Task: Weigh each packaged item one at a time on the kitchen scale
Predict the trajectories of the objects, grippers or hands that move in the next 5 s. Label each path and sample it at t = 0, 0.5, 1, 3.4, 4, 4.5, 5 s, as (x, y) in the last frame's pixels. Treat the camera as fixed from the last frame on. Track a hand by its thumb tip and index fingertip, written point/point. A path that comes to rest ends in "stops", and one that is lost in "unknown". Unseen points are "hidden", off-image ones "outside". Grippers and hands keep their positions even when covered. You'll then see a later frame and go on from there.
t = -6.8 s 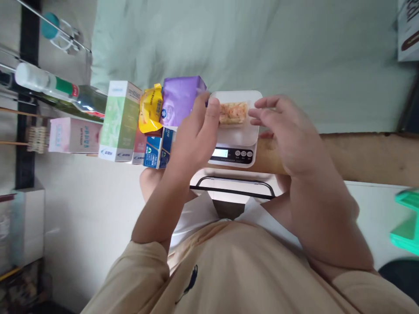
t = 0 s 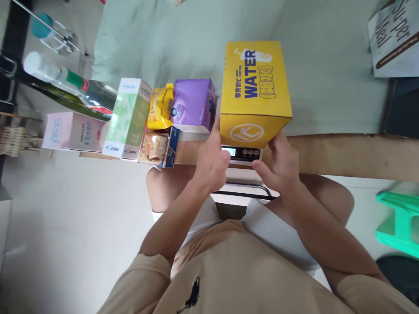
yellow WATER box: (255, 89) (247, 89) (246, 89) (322, 56) (99, 34) hidden hidden
right hand: (249, 163)/(266, 122) (252, 153)/(263, 119) (284, 147)/(284, 123) (276, 145)/(346, 100) unknown

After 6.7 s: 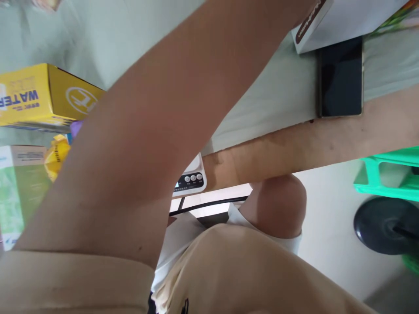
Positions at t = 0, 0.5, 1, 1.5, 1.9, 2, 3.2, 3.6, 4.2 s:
yellow cartoon cream puff box: hidden hidden (146, 149) (127, 158) (127, 158) (127, 158) (127, 158) (122, 161) hidden

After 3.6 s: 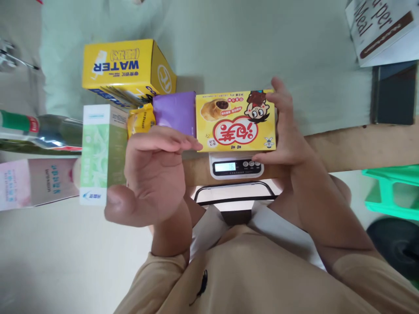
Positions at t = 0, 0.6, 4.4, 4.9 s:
yellow cartoon cream puff box: (236, 121) hidden (206, 71) (206, 71)

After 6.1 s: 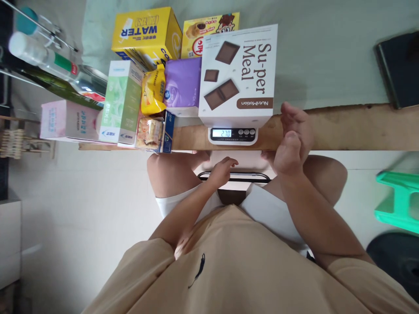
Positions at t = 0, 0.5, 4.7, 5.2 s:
orange and yellow soap pack: hidden hidden outside (235, 56)
right hand: (284, 136)/(287, 109) (279, 137)/(279, 114) unknown

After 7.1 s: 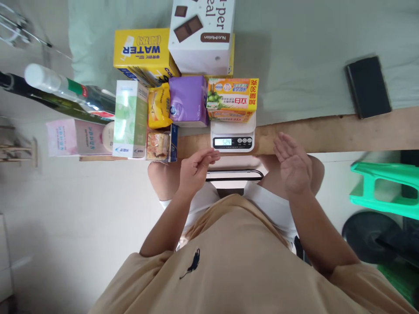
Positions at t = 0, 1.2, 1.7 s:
orange and yellow soap pack: (232, 99) (230, 94) (186, 67)
left hand: (213, 156)/(216, 152) (210, 105)/(204, 87) (145, 56)/(160, 50)
right hand: (286, 156)/(282, 138) (243, 117)/(248, 88) (207, 98)/(209, 55)

